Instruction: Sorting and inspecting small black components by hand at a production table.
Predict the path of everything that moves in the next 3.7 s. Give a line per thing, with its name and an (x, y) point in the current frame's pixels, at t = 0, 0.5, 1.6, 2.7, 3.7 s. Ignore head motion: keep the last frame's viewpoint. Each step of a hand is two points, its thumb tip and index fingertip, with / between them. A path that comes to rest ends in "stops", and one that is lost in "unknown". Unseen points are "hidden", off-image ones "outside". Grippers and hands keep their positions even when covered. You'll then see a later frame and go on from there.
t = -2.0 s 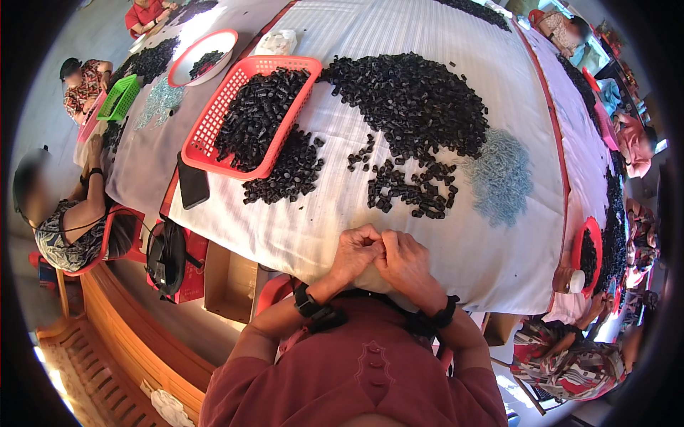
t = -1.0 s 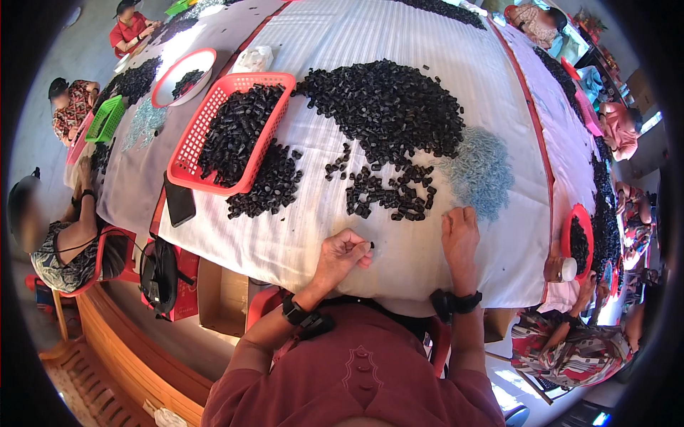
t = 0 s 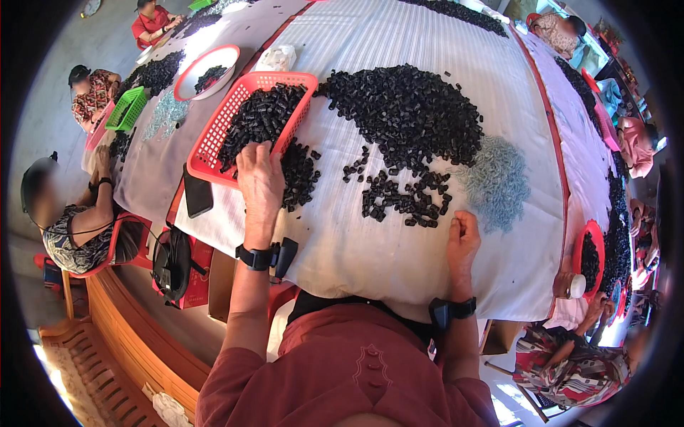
small black plastic component: hidden hidden hidden (401, 213) (396, 251)
left hand: (275, 153)/(269, 145) (341, 175)/(346, 169) (370, 179)/(387, 167) (397, 215)/(404, 212) (390, 250)/(396, 247)
right hand: (456, 220)/(458, 214) (449, 223)/(451, 216) (447, 224)/(449, 218) (436, 226)/(438, 220) (404, 252)/(406, 249)

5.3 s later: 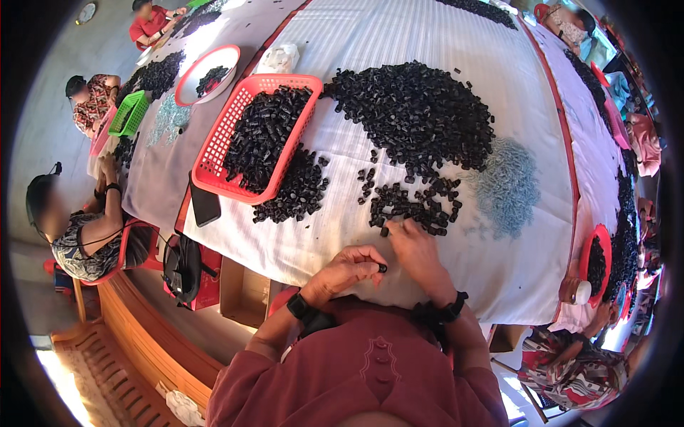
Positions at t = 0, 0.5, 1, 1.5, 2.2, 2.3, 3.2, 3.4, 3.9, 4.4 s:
small black plastic component: (383, 268) (384, 268) (365, 257) (372, 251) (385, 251) (385, 251) hidden hidden hidden hidden
left hand: (377, 268)/(383, 265) (378, 266)/(385, 264) (359, 257)/(367, 255) (366, 251)/(373, 249) (382, 252)/(385, 248) (383, 252)/(386, 248) (383, 254)/(382, 256) (383, 252)/(381, 254) (377, 237)/(376, 240) (264, 150)/(260, 147)
right hand: (397, 236)/(394, 224) (414, 236)/(411, 227) (405, 239)/(404, 231) (399, 233)/(395, 226) (397, 251)/(394, 244) (397, 251)/(394, 244) (379, 261)/(387, 253) (377, 258)/(386, 253) (403, 259)/(407, 247) (472, 245)/(471, 244)

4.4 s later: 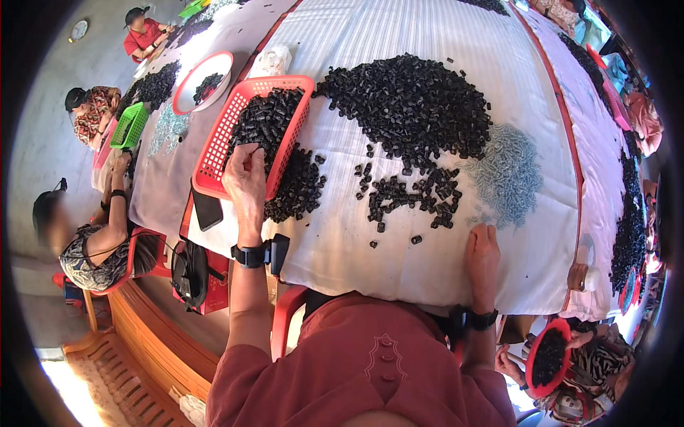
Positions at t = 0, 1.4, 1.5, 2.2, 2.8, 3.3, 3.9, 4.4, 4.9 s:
small black plastic component: (416, 239) (411, 240) (405, 240) (432, 249) hidden hidden (412, 254) (402, 273) (388, 283)
left hand: (259, 151)/(255, 149) (406, 244)/(404, 237) (404, 246)/(403, 238) (431, 253)/(431, 253) (424, 245)/(424, 246) (423, 252)/(424, 247) (407, 244)/(410, 244) (398, 268)/(397, 267) (386, 280)/(383, 279)
right hand: (475, 235)/(474, 233) (467, 227)/(470, 222) (469, 228)/(472, 222) (440, 248)/(439, 244) (462, 234)/(465, 226) (427, 249)/(427, 249) (423, 251)/(425, 248) (407, 276)/(411, 272) (394, 281)/(400, 279)

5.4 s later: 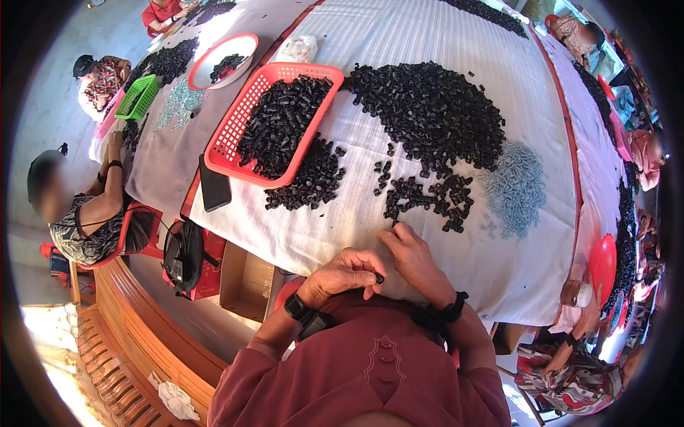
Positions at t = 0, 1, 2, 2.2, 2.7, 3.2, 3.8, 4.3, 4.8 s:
small black plastic component: (378, 279) (398, 251) hidden hidden hidden hidden hidden hidden hidden
small black plastic component: (393, 244) (408, 250) hidden hidden hidden hidden hidden hidden hidden
left hand: (375, 277)/(380, 276) (394, 251)/(396, 248) (396, 251)/(393, 254) (395, 249)/(392, 251) (391, 239)/(389, 244) (395, 242)/(395, 245) (276, 136)/(272, 140) (300, 160)/(299, 157) (395, 230)/(392, 223)
right hand: (393, 247)/(386, 235) (412, 252)/(409, 244) (394, 262)/(399, 247) (391, 259)/(397, 247) (389, 251)/(398, 240) (394, 251)/(398, 240) (475, 241)/(478, 239) (478, 240)/(482, 236) (471, 243)/(473, 247)

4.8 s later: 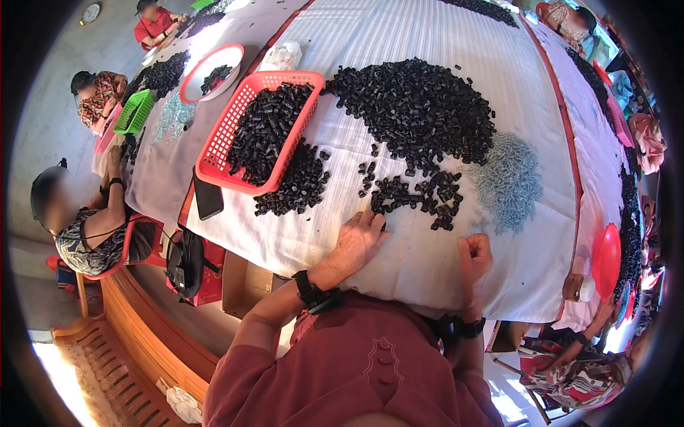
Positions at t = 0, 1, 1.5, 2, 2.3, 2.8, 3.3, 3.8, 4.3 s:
small black plastic component: (383, 226) (389, 251) (389, 259) (388, 264) (389, 262) (390, 256) (389, 251) (387, 249) (389, 245)
small black plastic component: hidden hidden hidden hidden hidden hidden hidden (410, 227) (403, 243)
left hand: (384, 231)/(380, 223) (383, 247)/(390, 250) (387, 252)/(391, 255) (387, 256)/(391, 261) (387, 255)/(391, 258) (385, 255)/(390, 255) (383, 249)/(389, 249) (381, 247)/(388, 246) (382, 246)/(388, 242)
right hand: (463, 240)/(466, 244) (398, 252)/(400, 250) (394, 264)/(401, 261) (394, 267)/(407, 263) (406, 238)/(413, 240) (418, 210)/(420, 201) (409, 226)/(408, 220) (414, 232)/(410, 224) (404, 245)/(405, 239)

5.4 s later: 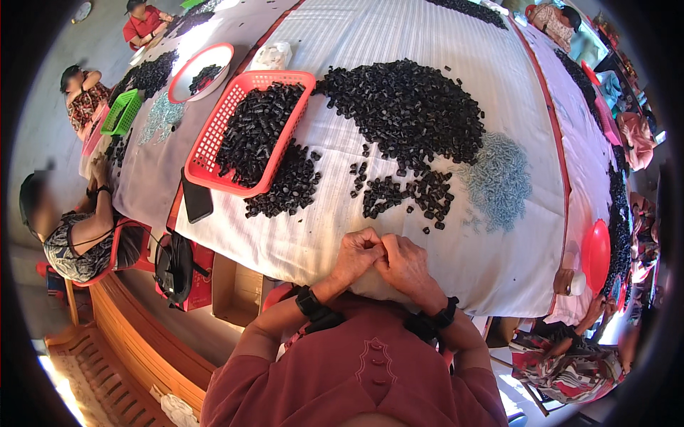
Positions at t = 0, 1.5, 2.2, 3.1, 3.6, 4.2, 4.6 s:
left hand: (385, 246)/(384, 249) (306, 178)/(303, 182) (393, 236)/(394, 227) (382, 214)/(377, 212) (390, 210)/(390, 203) (379, 234)/(379, 228) (382, 240)/(383, 233)
right hand: (381, 254)/(387, 245) (484, 237)/(486, 236) (451, 239)/(446, 244) (407, 242)/(409, 241) (405, 241)/(407, 244) (408, 241)/(408, 239) (401, 242)/(403, 237)

